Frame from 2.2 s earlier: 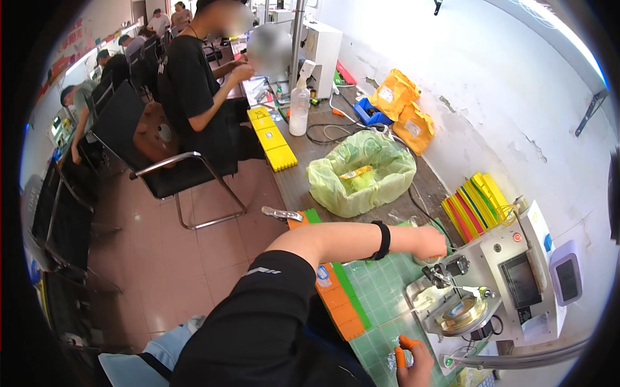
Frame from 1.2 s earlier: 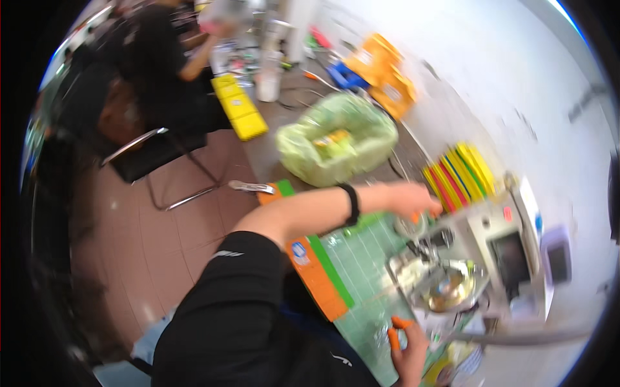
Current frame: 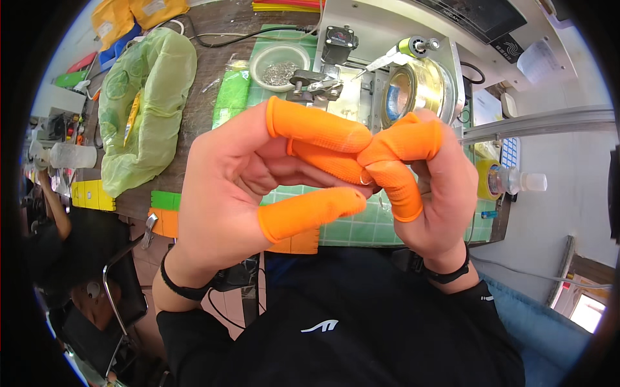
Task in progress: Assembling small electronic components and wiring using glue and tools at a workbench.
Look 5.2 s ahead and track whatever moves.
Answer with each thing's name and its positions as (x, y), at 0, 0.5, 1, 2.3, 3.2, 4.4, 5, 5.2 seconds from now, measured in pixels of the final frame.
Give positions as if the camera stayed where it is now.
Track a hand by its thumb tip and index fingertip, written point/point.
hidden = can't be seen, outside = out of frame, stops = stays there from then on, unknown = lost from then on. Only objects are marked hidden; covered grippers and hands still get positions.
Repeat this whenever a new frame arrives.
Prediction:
small metal ring component: (365, 179) (354, 186) (345, 191) (384, 194) (378, 199) (344, 91) stops
left hand: (350, 204)/(344, 120) (335, 184)/(352, 186) (334, 201)/(328, 185) (323, 199)/(311, 184) (350, 189)/(361, 172) (324, 86)/(328, 74) (321, 89)/(330, 76) (316, 88)/(327, 76)
right hand: (365, 165)/(375, 146) (368, 166)/(371, 156) (346, 190)/(361, 173) (367, 196)/(399, 170) (357, 204)/(394, 165) (351, 102)/(348, 92) (337, 99)/(349, 93) (338, 98)/(348, 92)

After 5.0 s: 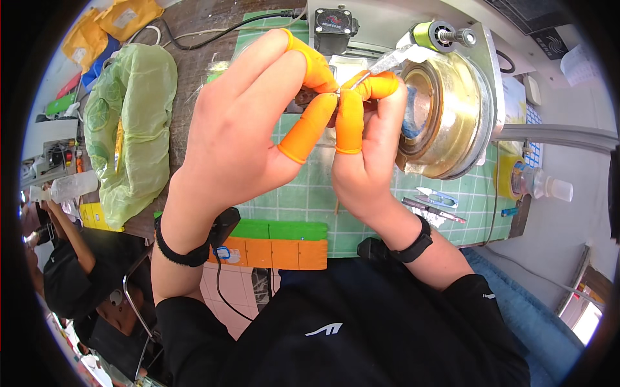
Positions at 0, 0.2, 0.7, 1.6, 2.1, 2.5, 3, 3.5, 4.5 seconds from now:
left hand: (310, 97)/(318, 82) (305, 96)/(315, 81) (298, 100)/(315, 73) (303, 132)/(317, 109) (305, 133)/(322, 108) (251, 138)/(261, 117) (294, 144)/(299, 130) outside unknown
right hand: (334, 103)/(348, 95) (335, 103)/(348, 93) (340, 102)/(352, 97) (347, 103)/(350, 92) (369, 101)/(349, 85) (357, 95)/(345, 83) (367, 108)/(369, 94) (307, 304)/(283, 269) (330, 312)/(316, 300)

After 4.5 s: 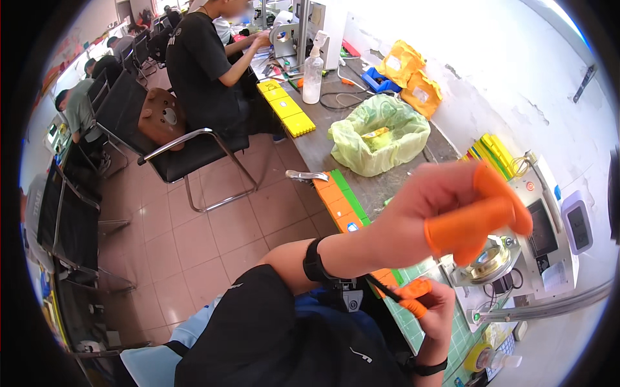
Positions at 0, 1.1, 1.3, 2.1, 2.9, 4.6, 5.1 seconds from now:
left hand: (496, 214)/(510, 219) (389, 305)/(412, 289) (388, 311)/(409, 287) (267, 308)/(291, 296) (369, 312)/(384, 313) outside/(441, 369) (393, 363)/(398, 357)
right hand: (396, 305)/(402, 290) (411, 302)/(422, 289) (402, 304)/(410, 288) (420, 346)/(418, 332) (451, 318)/(453, 317) (511, 315)/(513, 313) (399, 362)/(421, 355)

